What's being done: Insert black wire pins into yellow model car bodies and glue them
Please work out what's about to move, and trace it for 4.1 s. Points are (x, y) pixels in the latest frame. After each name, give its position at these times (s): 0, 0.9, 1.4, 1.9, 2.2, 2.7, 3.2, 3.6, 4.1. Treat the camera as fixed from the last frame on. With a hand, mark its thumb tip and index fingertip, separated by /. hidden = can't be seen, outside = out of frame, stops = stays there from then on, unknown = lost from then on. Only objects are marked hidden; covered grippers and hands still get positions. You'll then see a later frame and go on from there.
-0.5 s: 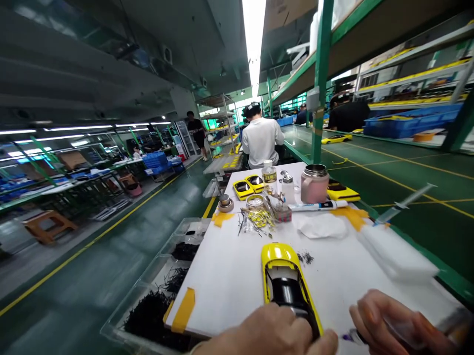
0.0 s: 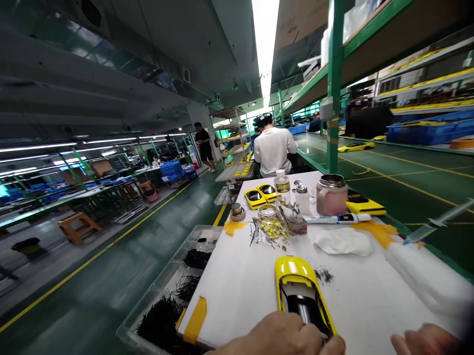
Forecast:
yellow model car body: (304, 304) (308, 332) stops
syringe with purple needle: hidden outside outside outside outside outside outside outside (413, 347)
thin black wire pin: hidden (264, 252) (268, 261) stops
left hand: outside/(332, 346) (264, 258)/(267, 250) (269, 262)/(272, 257) stops

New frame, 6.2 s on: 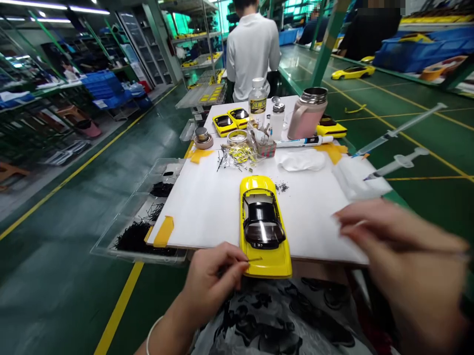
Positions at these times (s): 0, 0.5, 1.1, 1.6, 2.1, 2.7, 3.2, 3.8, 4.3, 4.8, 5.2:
metal tweezers: (415, 247) (313, 295) (300, 271) (302, 274) (310, 275) (361, 232) (329, 186) (309, 186) (305, 189) (304, 191) (306, 197)
thin black wire pin: (253, 259) (265, 268) (274, 238) (274, 236) (276, 236) hidden hidden hidden hidden hidden hidden
left hand: (244, 261)/(244, 263) (252, 268)/(252, 267) (234, 235)/(229, 219) (245, 241)/(241, 208) (245, 242)/(245, 205) (252, 234)/(241, 203) (253, 237)/(242, 206) (241, 230)/(235, 209) stops
right hand: (314, 251)/(312, 237) (282, 267)/(277, 267) (280, 247)/(279, 249) (282, 246)/(279, 246) (288, 250)/(282, 244) (341, 217)/(318, 217) (303, 190)/(305, 191) (287, 187)/(288, 189) (288, 188)/(285, 191) (291, 192)/(285, 193) (293, 194)/(287, 197)

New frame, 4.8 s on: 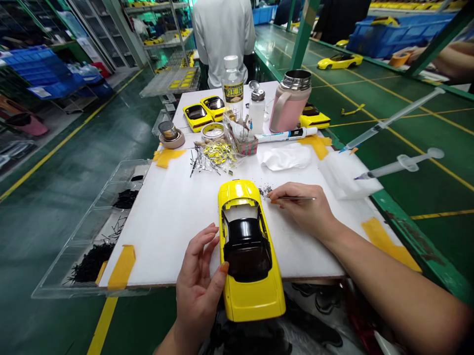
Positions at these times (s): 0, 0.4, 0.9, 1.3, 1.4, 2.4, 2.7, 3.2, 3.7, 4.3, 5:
metal tweezers: (292, 198) (296, 208) (319, 299) (319, 303) (319, 304) (288, 277) stops
small black pin: hidden (268, 198) (276, 240) (273, 243) (274, 243) hidden hidden hidden hidden hidden hidden
left hand: (221, 261)/(212, 235) (221, 262)/(210, 235) (223, 261)/(212, 234) (223, 262)/(211, 234) (223, 262)/(211, 235) (223, 262)/(214, 235) (224, 262)/(215, 238) (224, 263)/(215, 237) (224, 263)/(217, 238) (223, 264)/(219, 241) (223, 263)/(221, 240)
right hand: (277, 199)/(271, 202) (280, 204)/(274, 208) (297, 262)/(279, 258) (296, 269)/(277, 261) (295, 269)/(276, 260) (291, 257)/(273, 238) stops

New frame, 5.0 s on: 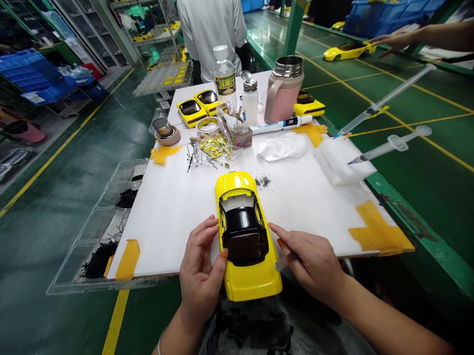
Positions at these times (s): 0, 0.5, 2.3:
left hand: (222, 250)/(219, 228) (223, 250)/(220, 230) (240, 189)/(239, 173)

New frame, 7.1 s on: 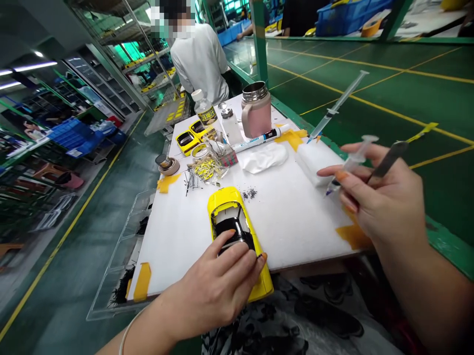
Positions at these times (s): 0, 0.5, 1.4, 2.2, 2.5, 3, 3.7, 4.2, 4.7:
syringe with purple needle: (351, 164) (323, 238) (248, 281) (243, 282) (242, 282) (261, 274) (274, 264) (257, 279) (296, 226)
metal tweezers: (381, 170) (348, 215) (265, 267) (260, 266) (259, 268) (279, 254) (291, 242) (270, 276) (329, 215)
left hand: (248, 274)/(264, 260) (230, 260)/(243, 236) (200, 209)/(202, 205) stops
right hand: (331, 175)/(347, 150) (409, 226)/(321, 233) (257, 262)/(257, 285) (250, 262)/(259, 287) (247, 264)/(258, 288) (270, 261)/(274, 288) (284, 238)/(289, 265) (248, 294)/(260, 318) (318, 202)/(316, 234)

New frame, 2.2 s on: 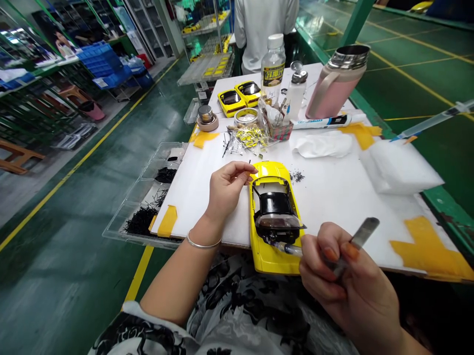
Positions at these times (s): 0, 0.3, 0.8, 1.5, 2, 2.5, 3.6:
syringe with purple needle: (307, 254) (307, 255) (339, 254) (350, 249) (337, 257) (384, 221) (372, 225)
metal tweezers: (354, 247) (355, 247) (406, 242) (411, 234) (382, 261) outside (434, 223)
right hand: (347, 238)/(336, 265) (346, 239)/(335, 266) (390, 245)/(372, 274) (401, 227)/(389, 257) (350, 269)/(340, 295) (465, 201)/(429, 236) (414, 210)/(379, 239)

